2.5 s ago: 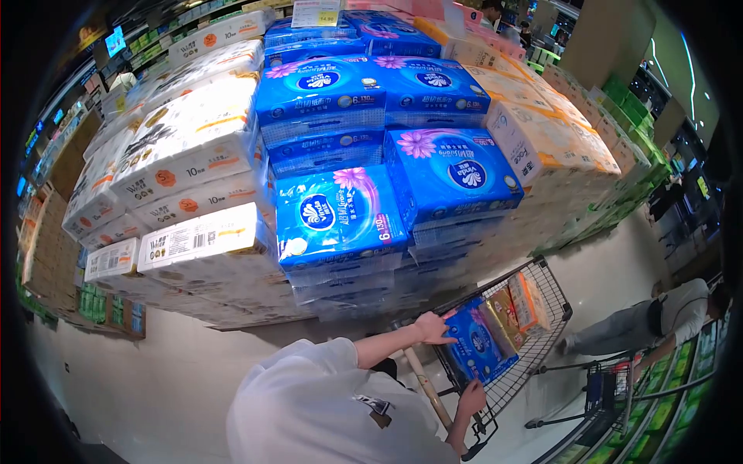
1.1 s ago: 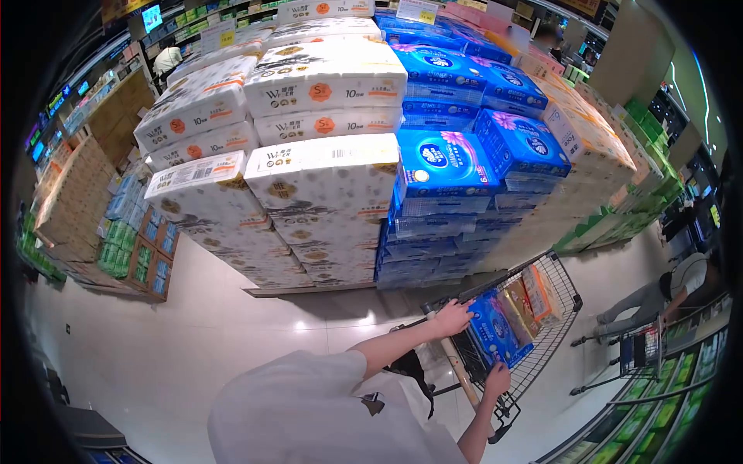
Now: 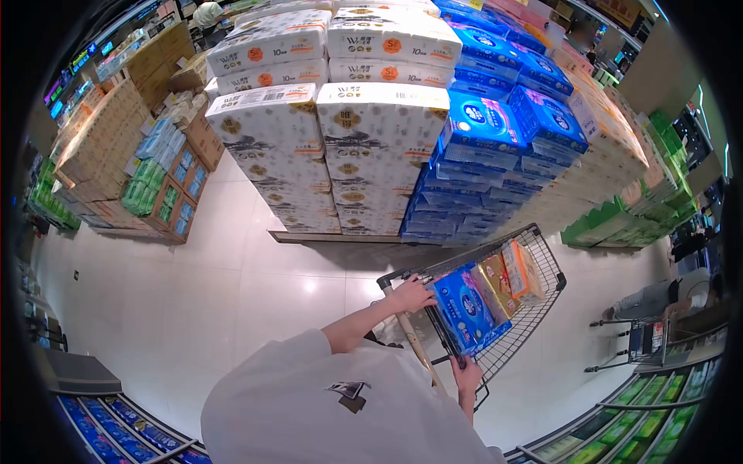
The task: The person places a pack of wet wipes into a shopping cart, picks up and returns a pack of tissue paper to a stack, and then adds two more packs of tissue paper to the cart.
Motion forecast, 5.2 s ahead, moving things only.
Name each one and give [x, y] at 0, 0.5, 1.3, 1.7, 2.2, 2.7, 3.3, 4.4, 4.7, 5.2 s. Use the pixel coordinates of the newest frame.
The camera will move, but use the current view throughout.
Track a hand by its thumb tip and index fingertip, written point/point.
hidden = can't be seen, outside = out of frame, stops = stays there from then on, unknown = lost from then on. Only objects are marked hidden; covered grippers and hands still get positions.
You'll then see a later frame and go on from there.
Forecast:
metal shopping cart: [478, 307] [464, 328] [434, 340] [411, 359] [383, 377] [354, 369] [344, 357] [319, 291] [321, 280] [325, 269]
left hand: [435, 303]/[429, 296] [416, 329]/[409, 324] [375, 385]/[370, 380] [354, 421]/[350, 411] [343, 458]/[331, 444] [345, 460]/[327, 446] [356, 430]/[339, 421] [361, 346]/[352, 349] [358, 331]/[354, 334] [354, 327]/[342, 329]
right hand: [453, 357]/[461, 361] [443, 381]/[452, 383] [422, 419]/[432, 414] [412, 439]/[424, 431] [399, 460]/[411, 447] [398, 443]/[409, 433] [418, 400]/[420, 393] [410, 294]/[411, 293] [412, 277]/[411, 278] [407, 268]/[406, 262]

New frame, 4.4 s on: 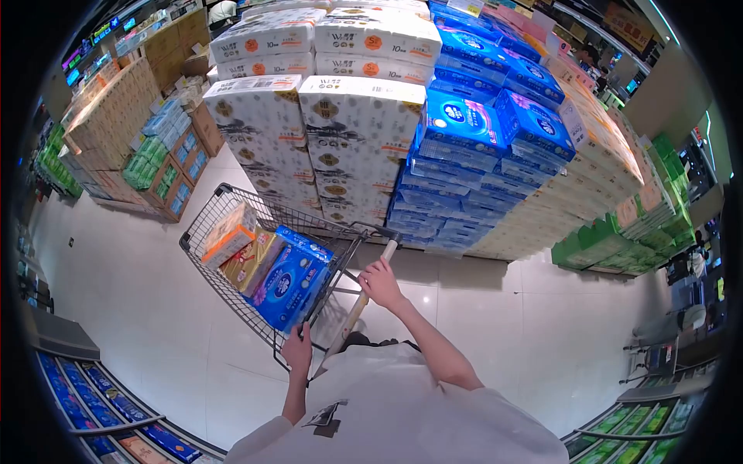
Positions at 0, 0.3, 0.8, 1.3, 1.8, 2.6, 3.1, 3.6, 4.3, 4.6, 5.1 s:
metal shopping cart: [279, 269] [283, 259] [288, 251] [288, 258] stops
blue Vinda tissue pack: [288, 285] [288, 285] [288, 285] [299, 263] [296, 265] [296, 252] [233, 198] [232, 212] [232, 201] stops
blue Vinda tissue pack: [305, 244] [305, 244] [305, 244] [305, 244] [305, 244] [305, 244] [305, 244] [305, 220] [313, 231] [312, 228] [305, 223]
left hand: [305, 325]/[298, 328] [305, 310]/[304, 314] [301, 305]/[291, 306] [302, 298]/[269, 295] [289, 303]/[270, 299] [264, 264]/[260, 259] [215, 221]/[209, 215] [232, 246]/[226, 243] [317, 259]/[314, 261] [310, 254]/[311, 261] [280, 250]/[282, 256]
right hand: [359, 279]/[360, 280] [363, 264]/[363, 265] [360, 255]/[362, 249] [332, 257]/[340, 259] [330, 270]/[329, 245] [316, 233]/[319, 213] [261, 186]/[257, 177] [301, 232]/[299, 219] [311, 238]/[306, 230] [305, 230]/[308, 231] [300, 226]/[305, 232]

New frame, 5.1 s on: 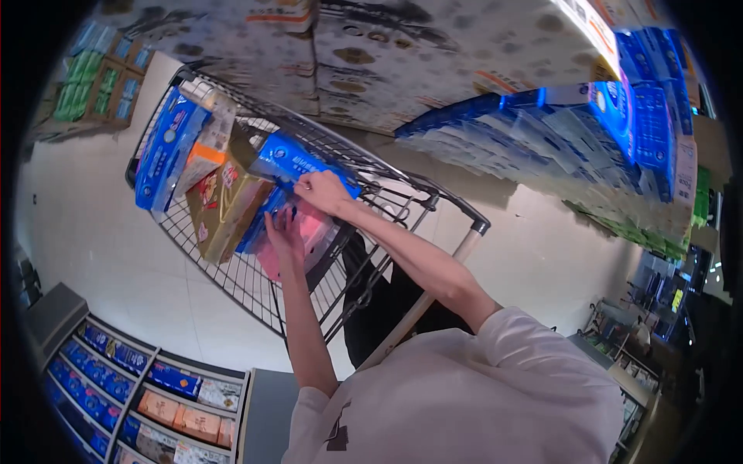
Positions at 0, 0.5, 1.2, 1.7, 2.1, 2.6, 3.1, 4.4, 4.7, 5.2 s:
blue Vinda tissue pack: [304, 168] [296, 169] [434, 279] [633, 313] [693, 258] [694, 252] [694, 253] [654, 161] [659, 150] [660, 120]
gold tissue pack: [226, 206] [212, 202] [221, 193] stops
left hand: [266, 214]/[268, 210] [206, 213]/[210, 202] [289, 218]/[296, 201] [487, 308]/[481, 218] [709, 262]/[693, 208] [722, 241]/[707, 196] unknown
right hand: [299, 186]/[307, 190] [301, 185]/[322, 195] [469, 357]/[512, 355] [684, 306]/[663, 316] [711, 264]/[707, 227] [700, 281]/[701, 242] [687, 274]/[680, 224] [640, 219]/[653, 225] [640, 199]/[651, 194] [635, 191]/[662, 163]

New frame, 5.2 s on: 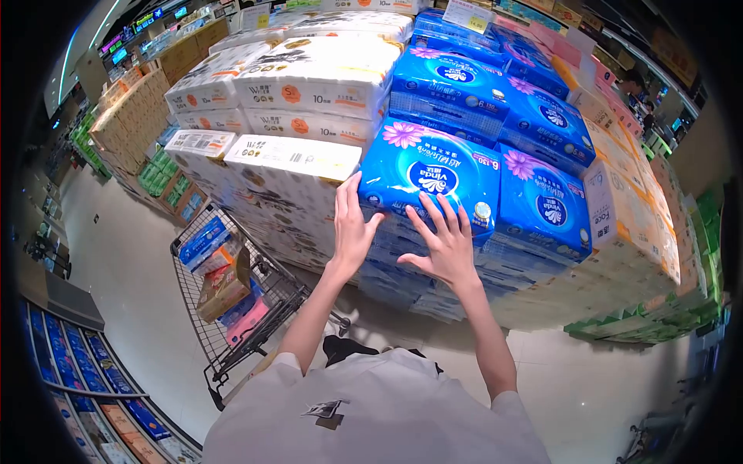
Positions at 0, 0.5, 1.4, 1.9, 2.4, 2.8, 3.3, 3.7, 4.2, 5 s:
blue Vinda tissue pack: [241, 305] [241, 305] [237, 308] [235, 309] [240, 301] [231, 294] [217, 299] [200, 300] [141, 253] [301, 283]
left hand: [381, 214]/[358, 172] [372, 231]/[356, 200] [227, 325]/[223, 324] [227, 320]/[226, 318] [228, 320]/[225, 316] [222, 317]/[221, 319] [203, 325]/[207, 328] [178, 318]/[183, 322] [117, 320]/[123, 317] [225, 383]/[186, 310]
right hand: [405, 252]/[409, 210] [439, 217]/[416, 198] [248, 304]/[251, 301] [260, 298]/[261, 282] [251, 291]/[260, 286] [248, 286]/[255, 287] [235, 285]/[245, 288] [216, 273]/[228, 275] [228, 245]/[228, 233] [451, 333]/[421, 278]

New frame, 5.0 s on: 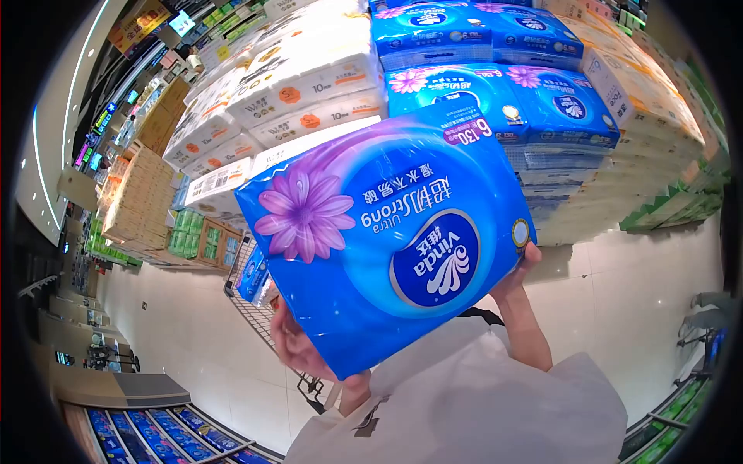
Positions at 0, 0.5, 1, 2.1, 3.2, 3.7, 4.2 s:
blue Vinda tissue pack: [252, 275] [252, 275] [252, 275] [252, 275] [250, 273] [245, 274] [225, 296]
blue Vinda tissue pack: [395, 232] [519, 169] [564, 87] [566, 75] stops
left hand: [347, 377]/[277, 322] [497, 259]/[442, 193] [542, 130]/[512, 73] [324, 238]/[315, 230] [256, 294]/[250, 303] [251, 290]/[256, 295] [217, 297]/[225, 300]
right hand: [538, 242]/[488, 204] [620, 204]/[594, 176] [634, 120]/[621, 109] [485, 189]/[485, 181] [308, 310]/[312, 314] [309, 313]/[313, 314] [298, 288]/[302, 300]

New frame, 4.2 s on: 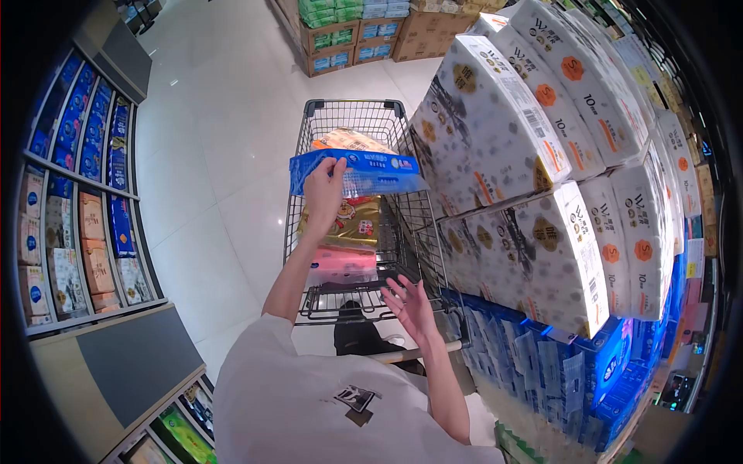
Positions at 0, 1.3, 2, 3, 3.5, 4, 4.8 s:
metal shopping cart: [358, 226] [358, 226] [358, 226] [358, 226] [358, 226] [363, 226] [351, 209]
blue Vinda tissue pack: [354, 173] [596, 380] [596, 378] [630, 370] [635, 365] stops
left hand: [342, 158]/[341, 169] [526, 368]/[527, 341] [546, 380]/[558, 354] [603, 378]/[623, 351] [595, 377]/[614, 357] [326, 300]/[316, 289] [282, 307]/[278, 305]
right hand: [422, 280]/[400, 276] outside/[618, 404] [562, 442]/[597, 415] [597, 412]/[602, 429] [597, 409]/[606, 428] [475, 369]/[483, 352] [442, 327]/[444, 314]

